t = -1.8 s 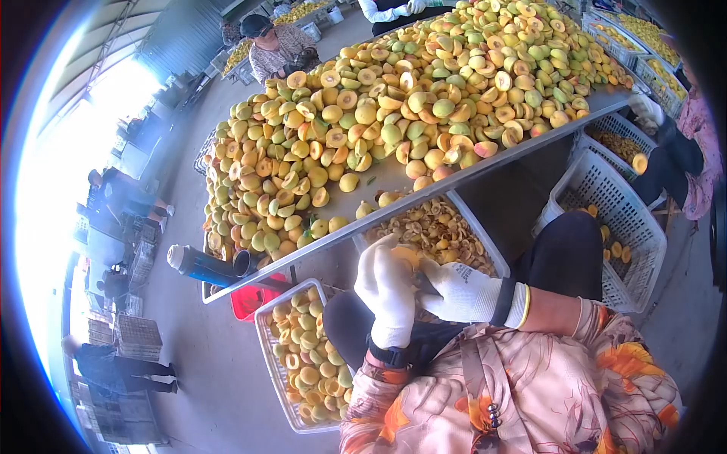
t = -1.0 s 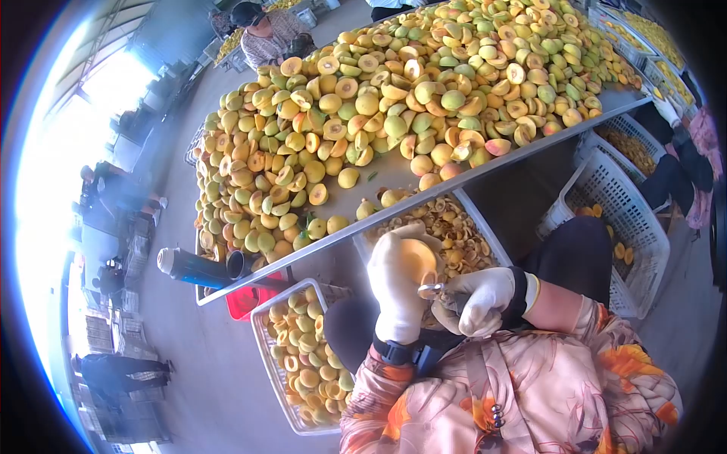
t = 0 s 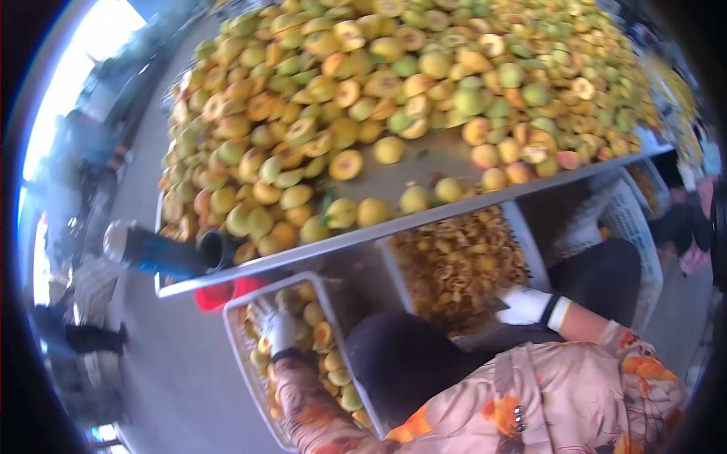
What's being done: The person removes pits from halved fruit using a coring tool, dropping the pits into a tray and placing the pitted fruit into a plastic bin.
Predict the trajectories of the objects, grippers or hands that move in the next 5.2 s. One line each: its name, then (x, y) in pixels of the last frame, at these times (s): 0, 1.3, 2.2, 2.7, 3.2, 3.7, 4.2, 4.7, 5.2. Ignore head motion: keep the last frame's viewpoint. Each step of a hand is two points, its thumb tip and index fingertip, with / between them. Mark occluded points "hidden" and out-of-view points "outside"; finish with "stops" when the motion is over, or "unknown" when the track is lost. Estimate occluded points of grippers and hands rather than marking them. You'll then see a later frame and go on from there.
metal coring tool with dark handle: (498, 302) (539, 278) (573, 344) (571, 352) (595, 351) (511, 310) (499, 307) (496, 302) (500, 298)
yellow peach half: (389, 150) (432, 143) (592, 324) (603, 338) (574, 321) (264, 379) hidden hidden hidden
left hand: (282, 299)/(257, 296) (441, 147)/(426, 134) (597, 327)/(580, 292) (614, 323)/(598, 302) (561, 298)/(577, 280) (267, 390)/(267, 376) (294, 379)/(268, 377) (263, 324)/(254, 319) (361, 165)/(339, 154)
right hand: (498, 314)/(501, 305) (544, 290)/(536, 279) (564, 358)/(573, 330) (565, 376)/(557, 367) (602, 388)/(596, 385) (513, 322)/(512, 306) (501, 319)/(498, 302) (500, 313)/(500, 302) (503, 308)/(498, 295)

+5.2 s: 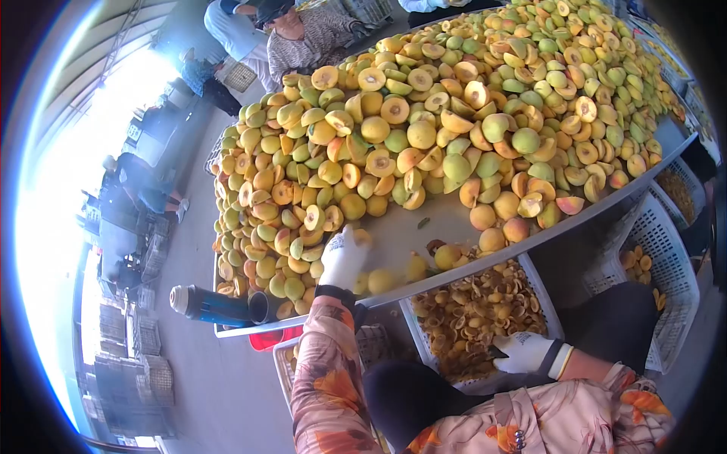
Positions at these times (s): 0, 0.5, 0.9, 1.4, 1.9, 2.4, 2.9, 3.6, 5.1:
metal coring tool with dark handle: (496, 351) (501, 345) (509, 387) (521, 407) (510, 398) (500, 403) (508, 401) (502, 416) (496, 352)
yellow peach half: (360, 238) (411, 301) (494, 369) (514, 401) (504, 403) (494, 380) (500, 384) (483, 387) hidden
left hand: (367, 241)/(350, 231) (407, 300)/(418, 276) (494, 402)/(490, 346) (512, 442)/(520, 372) (505, 437)/(516, 369) (473, 374)/(503, 363) (479, 371)/(517, 368) (452, 369)/(503, 372) (325, 214)/(309, 201)
right hand: (497, 361)/(497, 347) (499, 360)/(502, 339) (499, 409)/(501, 384) (508, 426)/(511, 399) (498, 423)/(492, 402) (496, 424)/(473, 398) (502, 427)/(494, 419) (501, 450)/(502, 443) (493, 367)/(497, 349)

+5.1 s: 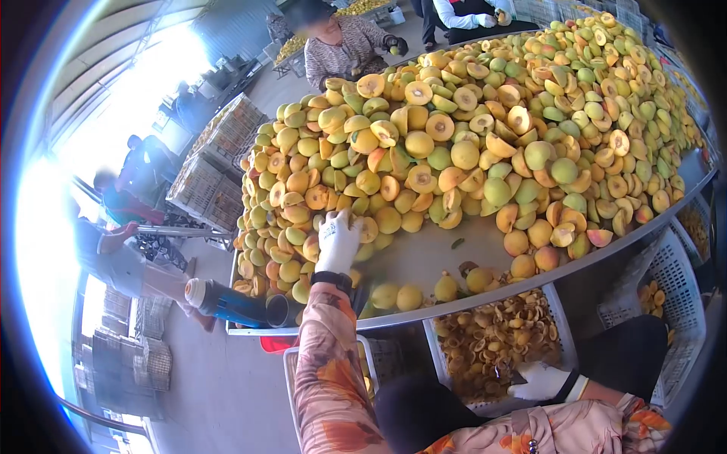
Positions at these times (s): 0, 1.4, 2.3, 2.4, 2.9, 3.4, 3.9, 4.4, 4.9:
metal coring tool with dark handle: (515, 377) (551, 356) (523, 395) (518, 410) (514, 433) (523, 435) (520, 441) (523, 431) (515, 421)
yellow peach half: hidden (428, 256) (484, 365) (493, 384) (514, 445) (515, 429) (519, 435) (523, 423) (523, 412)
left hand: (360, 224)/(345, 209) (438, 262)/(424, 248) (498, 362)/(495, 335) (487, 380)/(499, 354) outside/(508, 421) (497, 432)/(510, 406) (504, 434)/(521, 412) (502, 432)/(517, 400) (505, 409)/(519, 384)
right hand: (511, 391)/(515, 374) (538, 371)/(537, 365) (518, 413)/(528, 392) (513, 425)/(523, 406) (505, 446)/(511, 433) (511, 451)/(523, 433) outside/(502, 438) (513, 447)/(504, 436) (507, 434)/(496, 422)

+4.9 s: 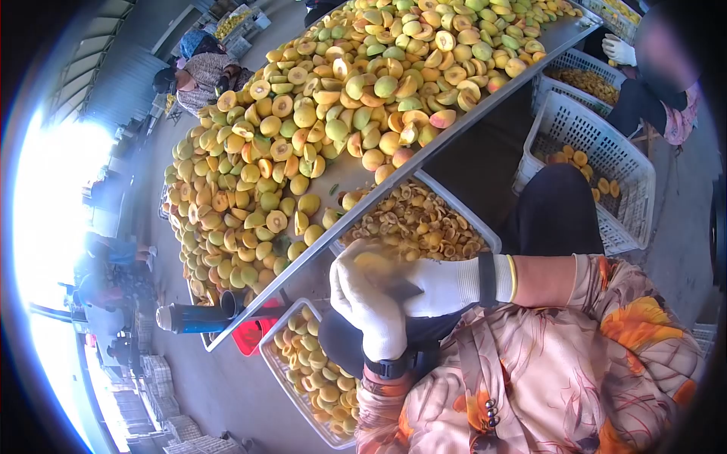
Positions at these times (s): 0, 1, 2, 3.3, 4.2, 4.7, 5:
metal coring tool with dark handle: (402, 288) (386, 277) (400, 295) (440, 257) (380, 244) (399, 279) (412, 284)
yellow peach half: (374, 264) (355, 258) (308, 342) hidden hidden hidden hidden
yellow peach half: (301, 222) (301, 222) (301, 222) (301, 222) (332, 232) (372, 261) (372, 262)
left hand: (338, 260)/(358, 242) (320, 250)/(350, 240) (270, 342)/(299, 318) (259, 317)/(252, 312) (317, 225)/(318, 214) (345, 259)/(354, 246) (351, 268)/(365, 269)
right hand: (400, 302)/(383, 295) (393, 296)/(397, 300) (412, 316)/(414, 312) (445, 264)/(447, 253) (383, 259)/(381, 237) (403, 292)/(399, 274) (408, 300)/(394, 283)

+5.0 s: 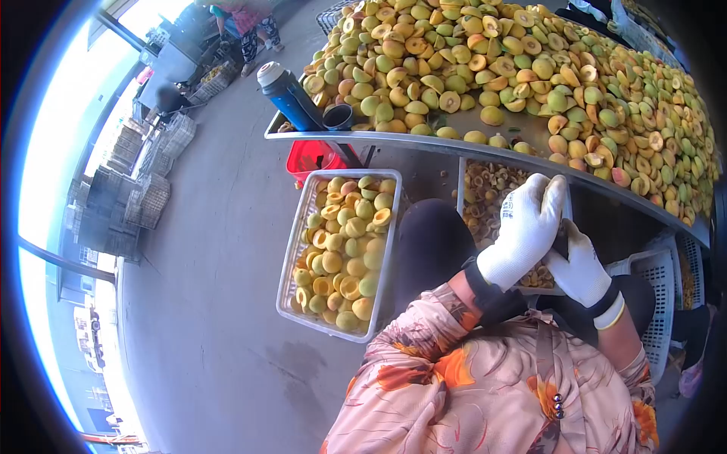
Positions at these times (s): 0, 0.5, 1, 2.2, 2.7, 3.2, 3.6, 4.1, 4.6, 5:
metal coring tool with dark handle: (560, 241) (554, 233) (564, 233) (555, 227) (523, 239) (522, 249) stops
yellow peach half: (564, 196) (561, 197) (558, 198) (553, 192) (333, 200) hidden hidden hidden hidden hidden
left hand: (559, 184)/(553, 196) (568, 177)/(565, 185) (558, 170)/(561, 184) (542, 146)/(565, 187) (323, 200)/(336, 202) (325, 203)/(314, 196) (371, 199)/(365, 194) (363, 204)/(354, 200) (369, 202)/(364, 203) (389, 217)/(384, 218)
right hand: (546, 248)/(548, 227) (543, 250)/(540, 227) (553, 255)/(551, 258) (563, 258)/(561, 262) (519, 250)/(524, 241) (516, 258)/(521, 245) (516, 258)/(522, 250) stops

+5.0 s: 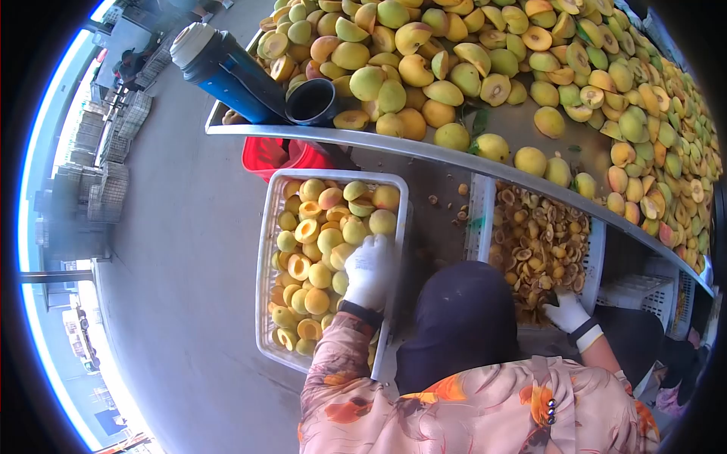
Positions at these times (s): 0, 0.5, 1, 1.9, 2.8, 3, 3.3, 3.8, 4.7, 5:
metal coring tool with dark handle: (549, 297) (549, 299) (551, 296) (593, 292) (618, 357) (611, 356) (619, 368) (622, 363) (600, 321) (562, 301)
yellow peach half: hidden hidden hidden (520, 60) (654, 341) (650, 341) (653, 343) (649, 339) (582, 305) (352, 266)
left hand: (392, 251)/(384, 252) (392, 235)/(381, 204) (390, 234)/(381, 208) (530, 68)/(513, 53) (663, 346)/(657, 308) (661, 341)/(653, 309) (667, 341)/(656, 309) (662, 334)/(655, 299) (574, 281)/(595, 254) (356, 268)/(349, 245)
right hand: (545, 309)/(551, 296) (546, 308)/(551, 290) (546, 305)/(553, 296) (589, 300)/(595, 288) (608, 367)/(616, 359) (593, 373)/(609, 355) (605, 385)/(609, 360) (609, 395)/(598, 380) (588, 351)/(582, 334) (557, 316)/(563, 296)

